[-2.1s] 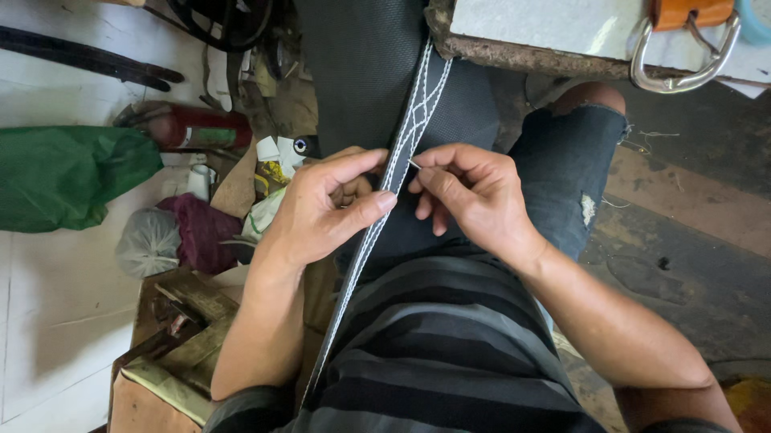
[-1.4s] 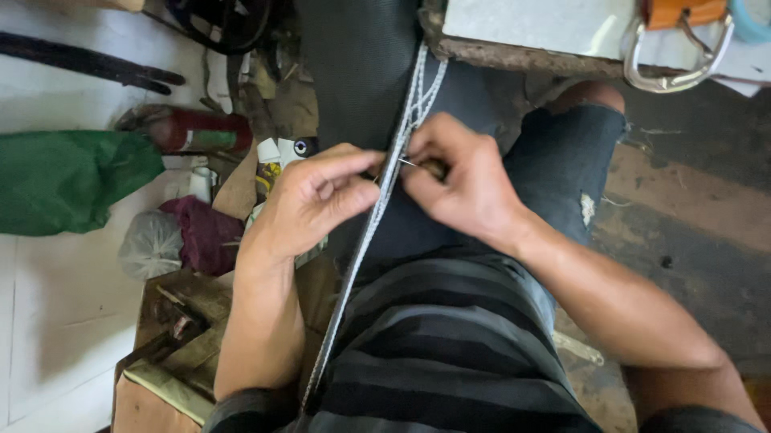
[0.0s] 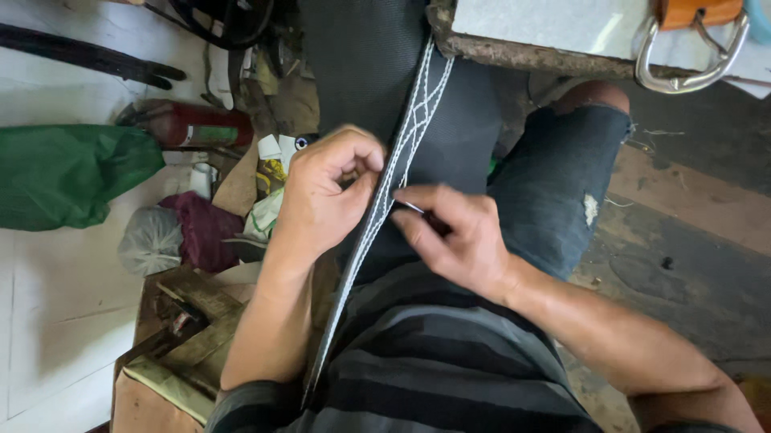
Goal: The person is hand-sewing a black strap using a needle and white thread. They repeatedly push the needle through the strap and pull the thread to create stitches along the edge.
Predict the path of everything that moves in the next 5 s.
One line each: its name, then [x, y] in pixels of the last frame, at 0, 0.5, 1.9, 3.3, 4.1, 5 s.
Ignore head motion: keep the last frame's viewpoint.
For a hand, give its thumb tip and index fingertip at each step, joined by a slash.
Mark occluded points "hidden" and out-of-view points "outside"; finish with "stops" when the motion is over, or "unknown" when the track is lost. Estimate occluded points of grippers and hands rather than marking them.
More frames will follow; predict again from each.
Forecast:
black strap with white stitching: [385, 195] [389, 196] [384, 203] [376, 216] [372, 216] [366, 219]
sewing needle (awl) with wooden handle: [417, 209] [417, 176] [404, 164] [410, 182] stops
white thread: [405, 180] [409, 170] [378, 163] hidden [404, 174] [397, 175]
left hand: [387, 166]/[380, 172] [387, 209]/[384, 162] [371, 167]/[375, 158] [367, 223]/[374, 174] [375, 219]/[389, 180] [372, 218]/[382, 180]
right hand: [399, 210]/[391, 193] [420, 186]/[410, 175] [402, 168]/[411, 179] [414, 190]/[406, 179] [413, 182]/[410, 179] [409, 179]/[406, 178]

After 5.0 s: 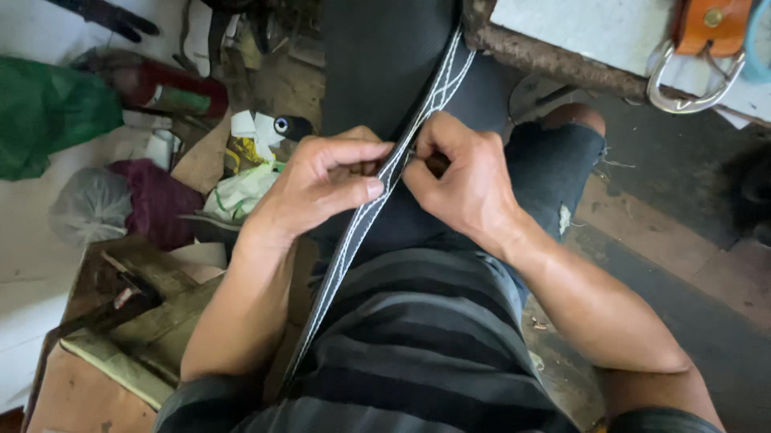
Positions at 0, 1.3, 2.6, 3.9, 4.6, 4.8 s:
black strap with white stitching: [381, 192] [395, 187] stops
sewing needle (awl) with wooden handle: [424, 159] [422, 151] [424, 164] hidden [426, 192] [423, 187]
white thread: [412, 154] [403, 145] hidden hidden [423, 167] [421, 166]
left hand: [388, 191]/[401, 155] [387, 154]/[395, 168] [395, 200]/[404, 151] [394, 157]/[407, 170] [392, 168]/[399, 162] [383, 187]/[393, 159]
right hand: [422, 160]/[421, 158] [419, 151]/[420, 163] [429, 173]/[419, 165] [421, 159]/[415, 167] [416, 196]/[414, 182] [419, 204]/[414, 183]

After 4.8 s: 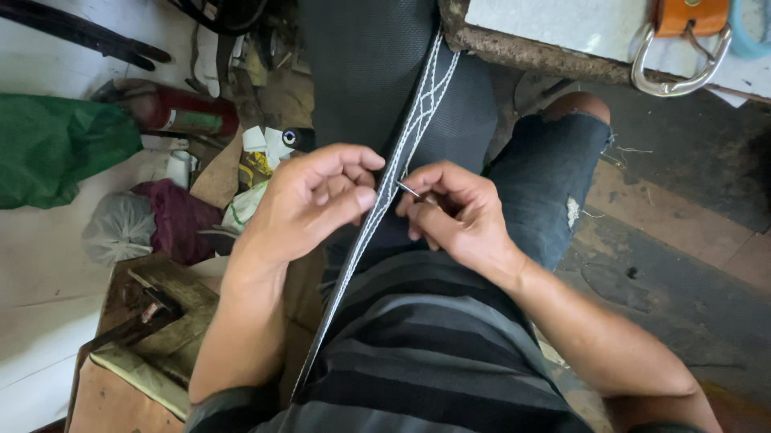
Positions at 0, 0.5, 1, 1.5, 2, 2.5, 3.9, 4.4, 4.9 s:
black strap with white stitching: [384, 195] [382, 197] [374, 195] [385, 182] [389, 157] [405, 160] [395, 178] [389, 188] [382, 191]
sewing needle (awl) with wooden handle: [412, 192] [411, 177] [403, 165] [424, 169] [436, 103] [485, 96] [433, 103] [430, 100] [434, 109]
white thread: [404, 173] [403, 172] [377, 151] [352, 131] [294, 207] [221, 303] [192, 308] [201, 293] [195, 293]
left hand: [369, 196]/[379, 168] [378, 211]/[385, 167] [376, 206]/[380, 164] [319, 140]/[337, 128] [416, 104]/[427, 83] [426, 96]/[425, 106] [399, 133]/[405, 133] [396, 98]/[413, 96] [389, 110]/[392, 122]
right hand: [410, 209]/[402, 189] [415, 188]/[404, 177] [407, 171]/[399, 165] [411, 174]/[413, 125] [447, 111]/[436, 57] [337, 318]/[328, 319] [437, 107]/[436, 113] [430, 111]/[438, 114] [429, 102]/[436, 113]

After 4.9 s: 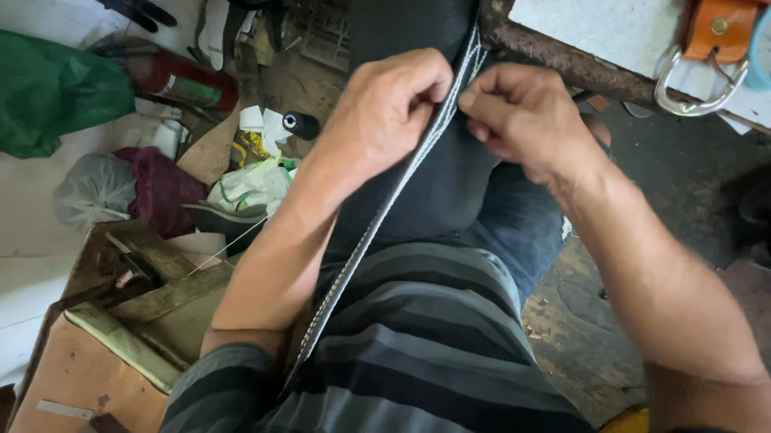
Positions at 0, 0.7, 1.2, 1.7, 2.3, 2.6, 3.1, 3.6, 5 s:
black strap with white stitching: [404, 178] [406, 173] [403, 173] [402, 173] [391, 180] [395, 183] [397, 177] [401, 173] [400, 158]
white thread: [229, 245] [362, 190] [362, 191] [367, 187] [346, 188] [410, 115] [217, 241] [219, 232] [472, 102]
left hand: [424, 98]/[430, 109] [437, 130]/[443, 95] [436, 147]/[443, 92] [435, 148]/[444, 93] [426, 142]/[441, 99] [401, 130]/[405, 132] [416, 89]/[427, 94] [414, 101]/[418, 107] [420, 130]/[439, 87]
right hand: [460, 98]/[466, 109] [470, 133]/[461, 115] [469, 116]/[462, 107] [475, 112]/[463, 111] [460, 111]/[465, 110] [464, 112]/[473, 107] [459, 102]/[462, 110] [458, 100]/[463, 112] [476, 118]/[468, 106]

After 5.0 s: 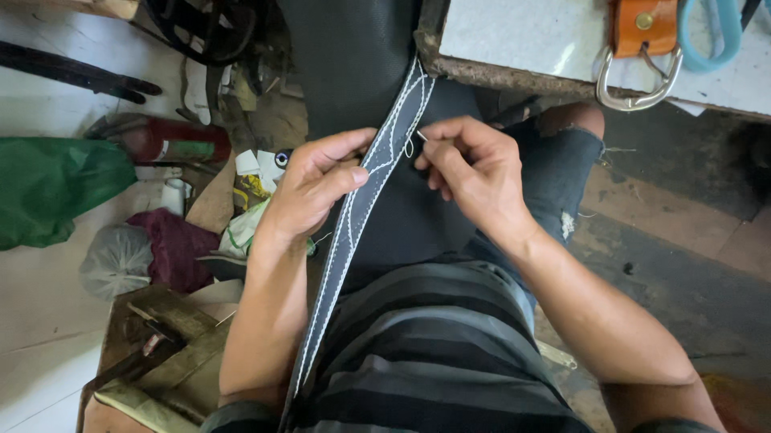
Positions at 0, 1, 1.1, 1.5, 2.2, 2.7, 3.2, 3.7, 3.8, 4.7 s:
sewing needle (awl) with wooden handle: [423, 136] [412, 129] [433, 141] [447, 170] [441, 154] [418, 143] [422, 140] [414, 140] [414, 140] hidden
white thread: [408, 147] [354, 149] [358, 149] [363, 145] [425, 145] [413, 142] [379, 143] [355, 139] [370, 135] [214, 321]
left hand: [375, 174]/[387, 127] [329, 163]/[331, 153] [338, 165]/[341, 151] [344, 156]/[351, 138] [371, 176]/[373, 142] [381, 177]/[386, 136] [368, 149]/[380, 118] [343, 151]/[337, 111] [371, 149]/[369, 113] [383, 129]/[389, 132]
right hand: [430, 148]/[420, 138] [415, 131]/[416, 133] [409, 137]/[413, 141] [434, 176]/[438, 166] [447, 157]/[438, 156] [428, 146]/[417, 147] [433, 147]/[423, 133] [423, 151]/[425, 126] [422, 150]/[425, 128] [411, 139]/[409, 143]

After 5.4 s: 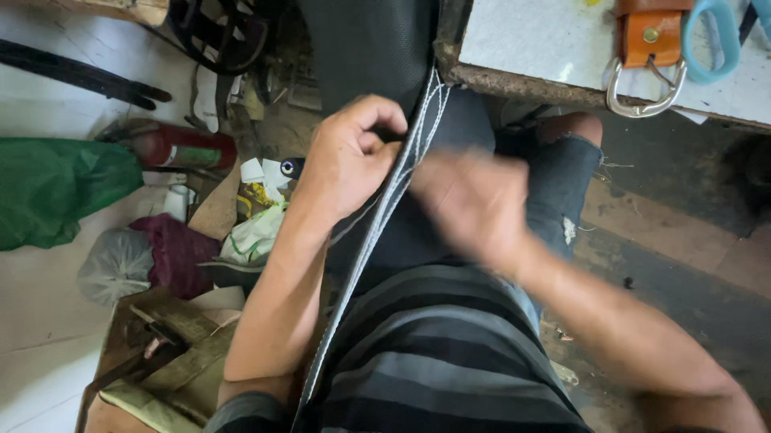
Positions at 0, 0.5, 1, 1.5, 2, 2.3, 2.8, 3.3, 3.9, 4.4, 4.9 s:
sewing needle (awl) with wooden handle: hidden [424, 155] [428, 150] [428, 146] [429, 147] [444, 153] [425, 145] [418, 145] [423, 167] [428, 185] [426, 154]
white thread: [349, 225] [375, 177] [421, 151] [421, 146] [426, 147] [429, 147] [394, 154] [351, 223] [228, 313] [342, 226] [340, 256]
left hand: [402, 148]/[404, 128] [367, 188]/[373, 166] [400, 179]/[402, 142] [400, 188]/[407, 141] [402, 193]/[405, 145] [400, 161]/[407, 140] [404, 152]/[408, 128] [377, 147]/[386, 138] [394, 148]/[401, 155] [393, 153]/[396, 142] [389, 192]/[390, 151]
right hand: [424, 162]/[425, 155] [427, 171]/[419, 155] [435, 158]/[426, 149] [440, 152]/[430, 149] [428, 149]/[420, 145] [434, 158]/[438, 137] [433, 152]/[428, 144] [419, 149]/[419, 153] [421, 141]/[423, 150] [415, 192]/[412, 174] [431, 165]/[420, 156]

